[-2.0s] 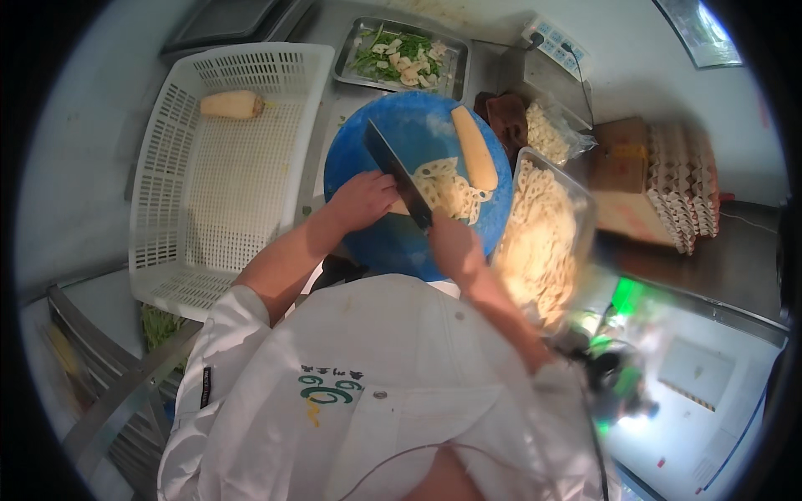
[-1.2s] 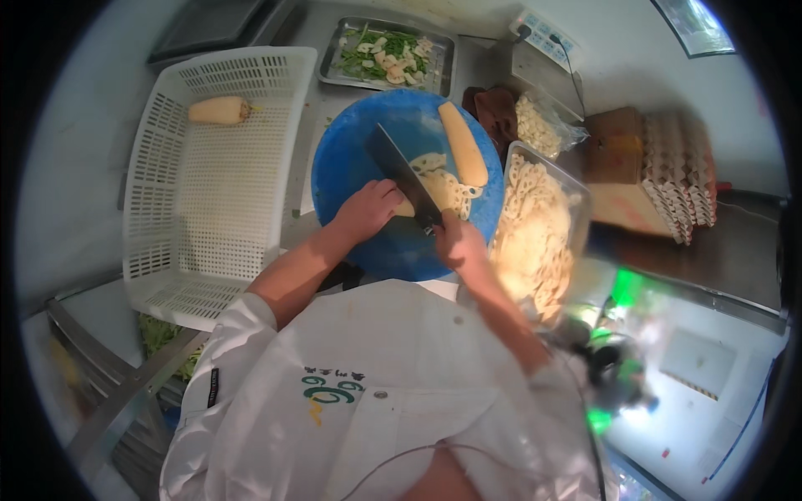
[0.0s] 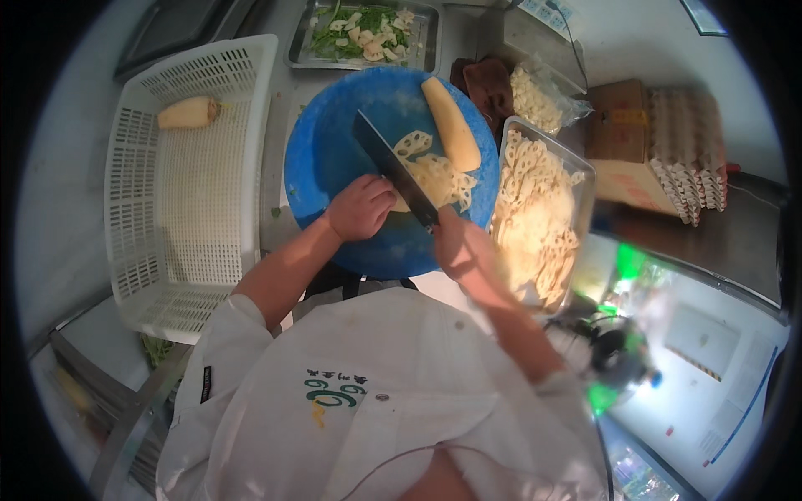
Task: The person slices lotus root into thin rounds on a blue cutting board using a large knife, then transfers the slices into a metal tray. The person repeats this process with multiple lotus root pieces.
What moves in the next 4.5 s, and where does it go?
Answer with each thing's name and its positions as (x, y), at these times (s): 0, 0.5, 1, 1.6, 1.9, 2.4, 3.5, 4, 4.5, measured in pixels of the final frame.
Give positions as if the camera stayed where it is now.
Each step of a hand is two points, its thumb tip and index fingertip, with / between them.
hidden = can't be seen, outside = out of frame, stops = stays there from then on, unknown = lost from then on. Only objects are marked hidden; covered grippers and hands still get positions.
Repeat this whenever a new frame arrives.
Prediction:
large steel cleaver: (396, 169) (392, 171) (392, 168) (394, 179) (398, 189) (396, 183) (441, 140) (516, 186) (397, 223)
long peeled lotus root piece: (451, 124) (451, 124) (451, 124) (451, 124) (451, 124) (451, 124) (451, 124) (453, 130) (335, 89)
left hand: (389, 206)/(394, 201) (385, 207)/(390, 200) (384, 206)/(391, 201) (379, 209)/(386, 205) (381, 210)/(387, 207) (379, 210)/(384, 207) (352, 164)/(352, 157) (442, 127)/(462, 124) (323, 103)/(319, 79)
right hand: (441, 229)/(446, 227) (438, 229)/(441, 228) (436, 231)/(443, 229) (438, 240)/(448, 236) (440, 245)/(447, 241) (441, 243)/(449, 242) (447, 216)/(456, 219) (495, 248)/(501, 254) (443, 267)/(447, 262)

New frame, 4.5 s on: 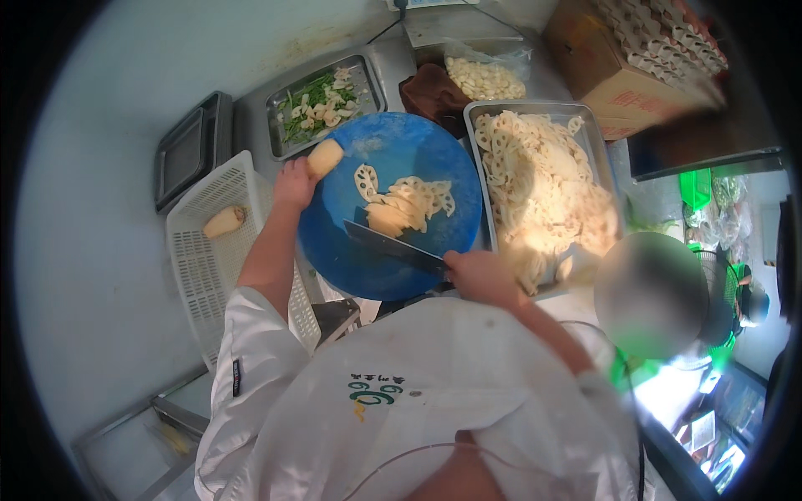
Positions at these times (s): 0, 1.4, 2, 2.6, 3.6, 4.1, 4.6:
large steel cleaver: (395, 248) (373, 204) (370, 206) (365, 205) (366, 209) (359, 208) (354, 210)
long peeled lotus root piece: (318, 162) (351, 243) stops
left hand: (318, 176)/(306, 159) (369, 244)/(376, 232) (370, 237)/(376, 232) (374, 236)/(377, 231) (374, 242)/(374, 236) stops
right hand: (450, 272)/(455, 266) (434, 231)/(432, 224) (426, 224)/(429, 218) (424, 234)/(425, 226) (420, 237)/(423, 230) (417, 238)/(418, 233) (410, 236)/(413, 230)

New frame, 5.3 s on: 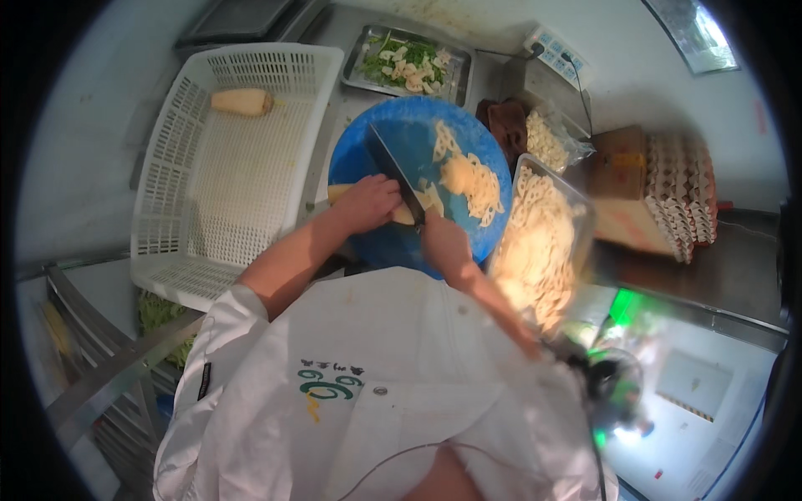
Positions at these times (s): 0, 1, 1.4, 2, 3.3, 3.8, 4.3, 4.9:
large steel cleaver: (395, 174) (387, 175) (383, 167) (423, 185) (410, 181) (401, 177) (397, 174) (397, 183)
long peeled lotus root piece: (372, 204) (369, 207) (368, 203) (405, 207) (399, 208) (397, 208) (392, 204) (388, 206)
right hand: (428, 230)/(432, 226) (428, 226)/(429, 221) (417, 226)/(421, 221) (454, 237)/(456, 232) (444, 233)/(449, 231) (438, 234)/(439, 229) stops

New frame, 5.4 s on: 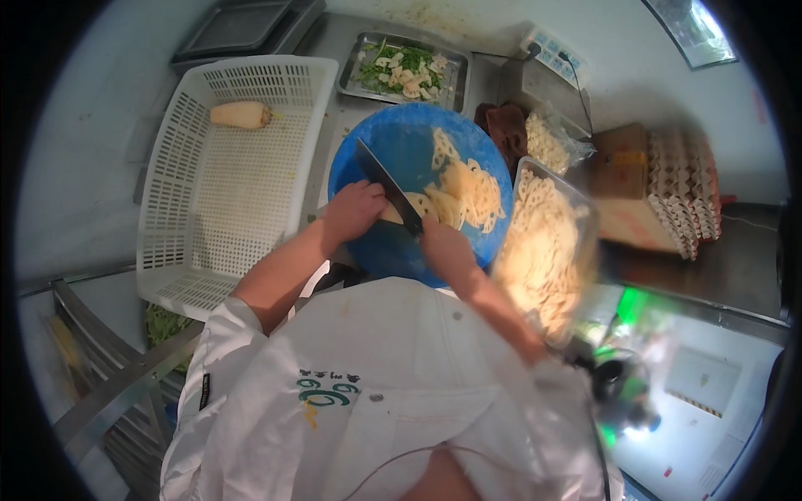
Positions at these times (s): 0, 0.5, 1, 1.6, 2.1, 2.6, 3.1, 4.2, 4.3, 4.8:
large steel cleaver: (388, 185) (378, 183) (373, 180) (417, 196) (410, 187) (408, 191) (403, 188) (393, 191) (391, 189) (400, 184)
long peeled lotus root piece: (386, 212) (382, 213) (377, 211) (411, 218) (409, 218) (408, 220) (406, 218) (397, 216) (398, 216) hidden
left hand: (377, 211)/(379, 209) (369, 212)/(374, 211) (365, 211)/(370, 209) (398, 219)/(404, 215) (395, 220)/(403, 216) stops
right hand: (431, 238)/(431, 232) (420, 237)/(422, 233) (413, 235)/(416, 229) (450, 252)/(452, 249) (450, 244)/(447, 240) (450, 241)/(451, 235) (445, 242)/(443, 236) (436, 244)/(434, 237) (434, 244)/(433, 237) (433, 235)/(438, 232)

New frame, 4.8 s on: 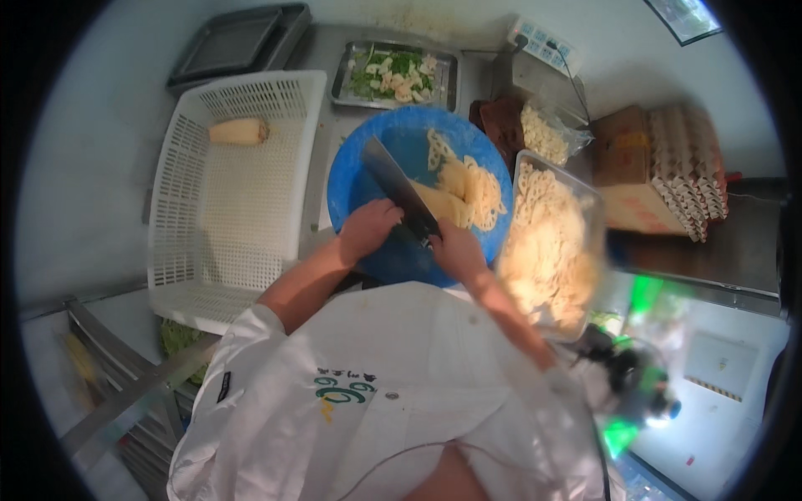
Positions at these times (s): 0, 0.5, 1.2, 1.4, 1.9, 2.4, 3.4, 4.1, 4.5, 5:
large steel cleaver: (399, 187) (460, 209) (520, 214) (520, 212) (513, 193) (461, 216) (546, 235) (571, 283) (575, 299) (561, 306)
pile of lotus root slices: (462, 192) (462, 192) (450, 197) (446, 194) (456, 183) (445, 182) (559, 200) (560, 205) (560, 211) (555, 216)
left hand: (394, 223)/(398, 218) (398, 89)/(398, 73) (430, 237)/(413, 207) (437, 227)/(407, 193) (466, 210)/(442, 161) (475, 216)/(461, 170) (554, 227)/(571, 200) (582, 214)/(578, 194) (576, 237)/(583, 224) (562, 225)/(567, 215)
right hand: (434, 234)/(440, 231) (472, 263)/(472, 239) (509, 263)/(510, 260) (517, 255)/(515, 253) (521, 233)/(517, 232) (470, 240)/(471, 237) (536, 255)/(533, 255) (554, 315)/(553, 311) (555, 328)/(554, 328) (541, 334)/(539, 331)

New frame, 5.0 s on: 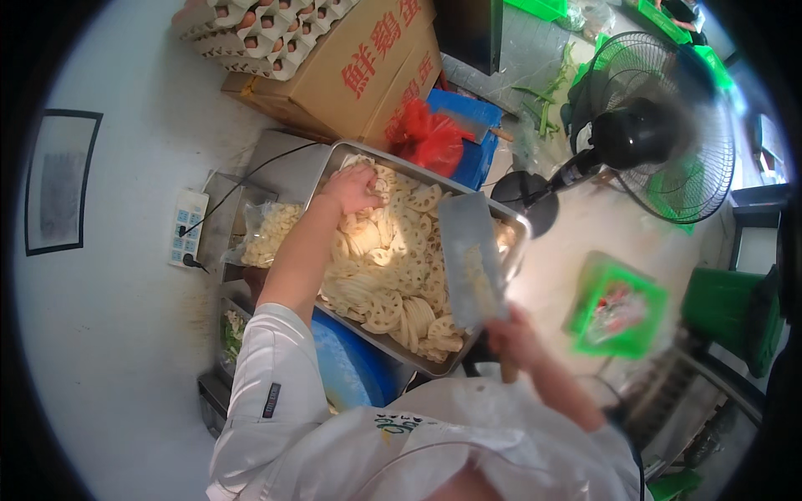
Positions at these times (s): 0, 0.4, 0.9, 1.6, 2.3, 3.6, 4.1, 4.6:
large steel cleaver: (471, 261) (468, 254) (465, 251) (465, 252) (463, 250) (464, 254) (455, 229) (437, 270)
pile of lotus root slices: (371, 207) (368, 211) (353, 219) (363, 217) (357, 220) (357, 229) stops
left hand: (378, 205)/(374, 183) (365, 210)/(367, 192) (354, 256)/(359, 240) (354, 197)/(352, 184) (345, 184)/(340, 175) (355, 268)/(374, 260) (461, 322)/(472, 282) (418, 293)/(409, 255)
right hand: (488, 319)/(488, 312) (485, 315)/(482, 306) (481, 313)/(480, 305) (477, 311)/(477, 305) (477, 306)/(476, 300) (479, 315)/(476, 304) (469, 309)/(464, 293) (452, 315)/(440, 320)

